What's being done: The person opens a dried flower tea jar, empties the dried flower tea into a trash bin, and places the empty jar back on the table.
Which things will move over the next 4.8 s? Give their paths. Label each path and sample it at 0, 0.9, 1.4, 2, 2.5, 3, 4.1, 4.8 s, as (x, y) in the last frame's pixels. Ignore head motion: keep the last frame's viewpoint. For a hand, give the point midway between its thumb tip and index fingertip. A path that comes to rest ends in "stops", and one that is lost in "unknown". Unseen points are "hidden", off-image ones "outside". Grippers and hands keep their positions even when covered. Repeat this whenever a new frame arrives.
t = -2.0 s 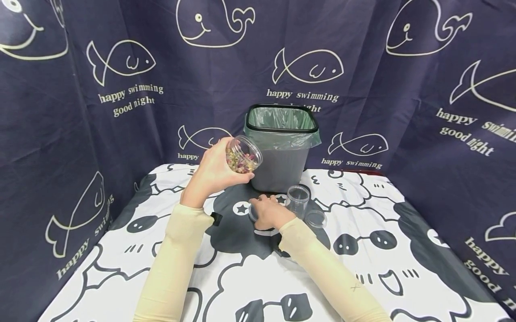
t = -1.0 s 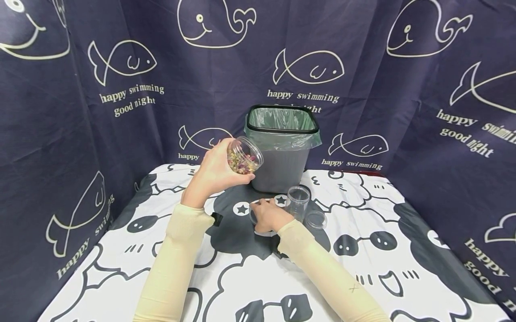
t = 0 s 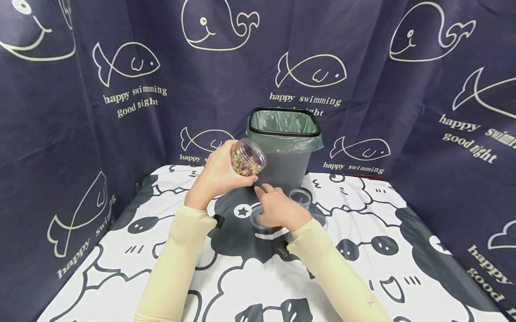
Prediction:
clear plastic tea jar: (247, 158) (259, 136) (265, 125) (272, 110) (273, 104) (275, 104) (279, 100) (284, 99)
dried flower tea: (246, 163) (258, 141) (264, 128) (272, 113) (274, 111) (275, 109) (278, 104) hidden
left hand: (252, 162) (265, 140) (276, 125) (282, 111) (280, 107) (279, 107) (286, 103) (291, 99)
right hand: (262, 202) (273, 132) (271, 122) (277, 106) (280, 104) (284, 105) (287, 107) (289, 106)

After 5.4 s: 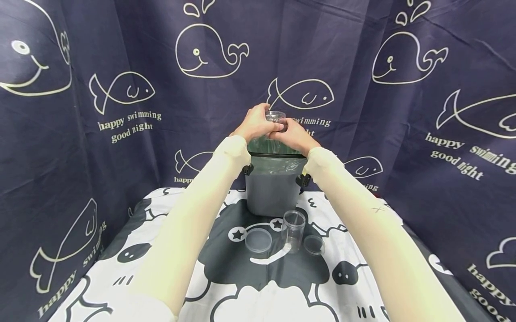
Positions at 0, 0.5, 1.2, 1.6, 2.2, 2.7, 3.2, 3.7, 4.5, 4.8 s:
clear plastic tea jar: (275, 123) (274, 122) (273, 126) (266, 126) (257, 114) (238, 129) (231, 163) (234, 189) (230, 214) (230, 220)
left hand: (280, 114) (281, 122) (275, 131) (279, 132) (262, 120) (245, 135) (240, 168) (240, 193) (237, 216) (236, 224)
right hand: (273, 132) (279, 129) (280, 127) (272, 127) (285, 111) (278, 148) (271, 172) (260, 194) (255, 217) (254, 222)

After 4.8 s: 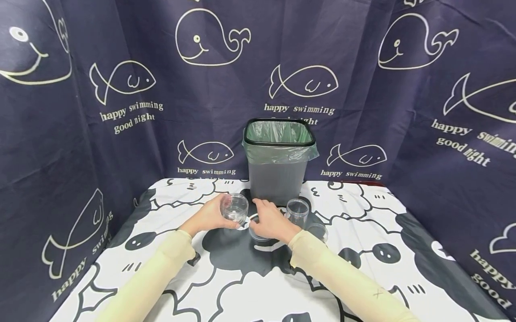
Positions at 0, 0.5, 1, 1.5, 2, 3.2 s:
clear plastic tea jar: (235, 209) (235, 217) (236, 221) stops
left hand: (240, 213) (239, 221) (238, 224) stops
right hand: (258, 211) (256, 219) (258, 222) (259, 224) stops

